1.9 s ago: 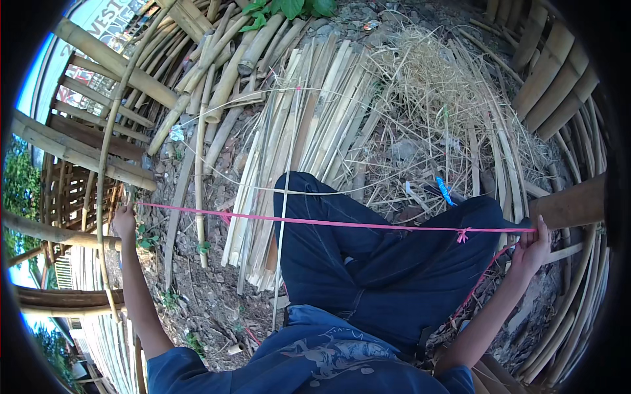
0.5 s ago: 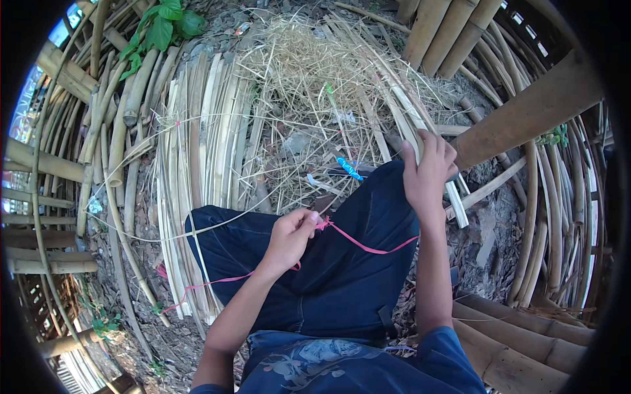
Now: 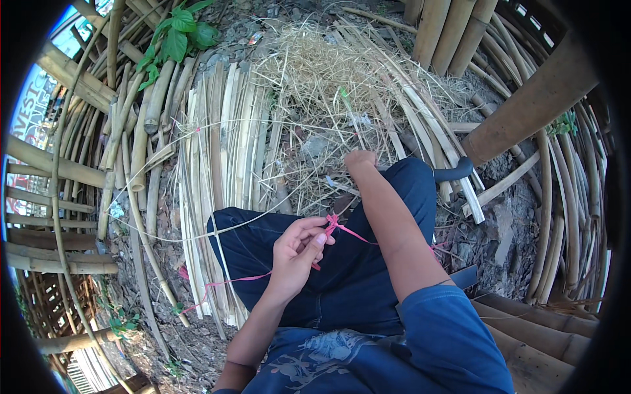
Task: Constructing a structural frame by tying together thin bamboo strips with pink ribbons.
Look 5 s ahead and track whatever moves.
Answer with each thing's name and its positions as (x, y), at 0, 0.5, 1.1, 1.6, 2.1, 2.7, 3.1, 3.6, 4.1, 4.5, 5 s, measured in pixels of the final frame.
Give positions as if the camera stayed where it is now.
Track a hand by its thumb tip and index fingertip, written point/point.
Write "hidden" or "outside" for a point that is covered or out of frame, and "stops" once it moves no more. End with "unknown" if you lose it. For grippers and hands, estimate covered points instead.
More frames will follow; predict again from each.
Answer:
pink ribbon: (266, 275) (248, 277) (253, 276) (260, 262) (263, 262) (265, 258) (268, 257) (268, 253) (272, 257) (232, 269) (247, 279)
pink ribbon with knotted end: hidden hidden hidden hidden hidden hidden hidden hidden (340, 280) (382, 211) (413, 223)
knife with blue handle: (375, 170) (384, 169) (382, 216) (365, 253) (351, 266) (358, 263) (360, 267) (354, 268) (351, 239) (444, 107) (347, 219)
left hand: (323, 235)/(324, 220) (312, 232)/(309, 217) (331, 244)/(340, 244) (313, 228)/(320, 225) (311, 245)/(322, 254) (327, 241)/(329, 240) (337, 245)/(337, 249) (324, 245)/(321, 248) (314, 247)/(320, 253) (260, 229)/(272, 231) (303, 241)/(314, 251)
right hand: (354, 166)/(356, 165) (373, 177)/(391, 173) (351, 227)/(356, 230) (362, 257)/(358, 260) (350, 260)/(339, 275) (358, 251)/(345, 266) (357, 252)/(345, 266) (355, 258)/(347, 280) (324, 247)/(326, 237) (431, 105)/(445, 105) (307, 233)/(306, 231)

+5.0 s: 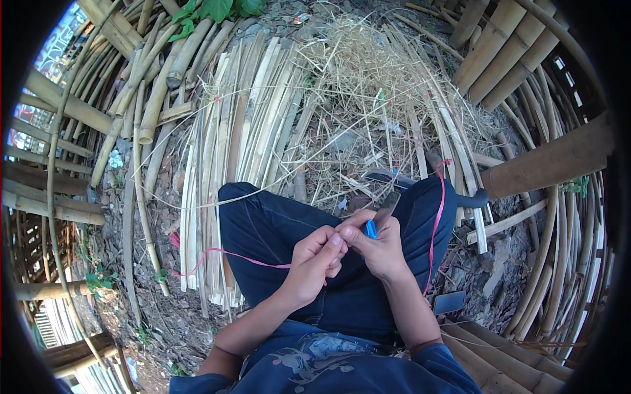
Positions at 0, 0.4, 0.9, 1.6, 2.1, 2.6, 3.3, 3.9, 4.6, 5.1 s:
pink ribbon: (266, 264) (377, 229) (334, 241) (368, 254) (387, 258) (387, 285) (404, 255) (416, 252) (369, 294) (356, 291)
knife with blue handle: (377, 222) (540, 217) (553, 244) (567, 263) (567, 251) (567, 277) (559, 286) (557, 287) (547, 298) (543, 278)
left hand: (336, 236)/(344, 248) (299, 241)/(299, 241) (164, 229)/(169, 230) (103, 284)/(106, 290) (234, 253)/(226, 232) (227, 259)/(221, 262) (120, 251)/(110, 246) (327, 244)/(324, 263) (170, 230)/(188, 235) (144, 241)/(154, 249)
right hand: (342, 229)/(340, 226) (532, 199)/(528, 193) (555, 224)/(549, 220) (569, 245)/(562, 250) (568, 234)/(562, 236) (571, 258)/(566, 260) (564, 267)/(560, 268) (561, 268)/(557, 266) (552, 280)/(547, 280) (545, 261)/(539, 258)

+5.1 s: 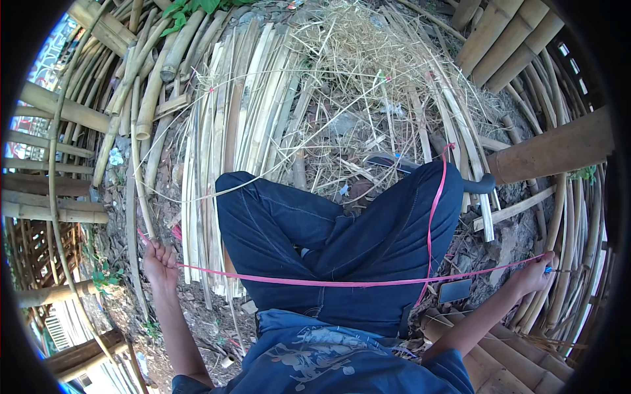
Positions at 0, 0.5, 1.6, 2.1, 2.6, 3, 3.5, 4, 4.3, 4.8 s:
pink ribbon: (355, 284) (381, 291) (401, 250) (394, 254) (383, 268) (355, 226) (319, 193) (314, 206) (328, 211) (336, 219)
knife with blue handle: (550, 270) (550, 266) (557, 286) (557, 283) (567, 243) (591, 190) (443, 146) (421, 148) (407, 149) (407, 149)
left hand: (144, 238)/(154, 245) (122, 242)/(135, 247) (325, 244)/(318, 239) (267, 224)/(259, 226) (234, 216)/(241, 219) (197, 205)/(206, 208) (212, 217)/(218, 214) (295, 221)/(300, 222) (323, 223)/(329, 225) (330, 229)/(333, 232)
right hand: (553, 252)/(547, 248) (551, 250)/(546, 248) (561, 271)/(557, 268) (561, 265)/(556, 263) (570, 220)/(565, 217) (597, 159)/(593, 145) (435, 147)/(448, 130) (377, 154)/(380, 149) (325, 209)/(320, 202) (358, 187)/(344, 186)

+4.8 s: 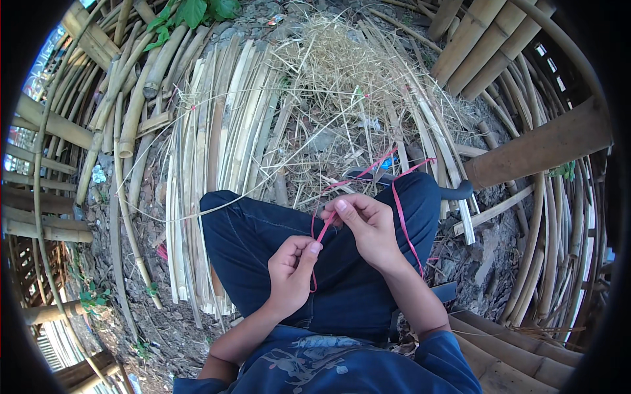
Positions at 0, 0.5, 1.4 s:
left hand: (315, 245)/(317, 247) (319, 245)/(328, 251) (326, 259)/(332, 259)
right hand: (339, 203)/(326, 203) (329, 234)/(324, 235) (345, 267)/(336, 253)

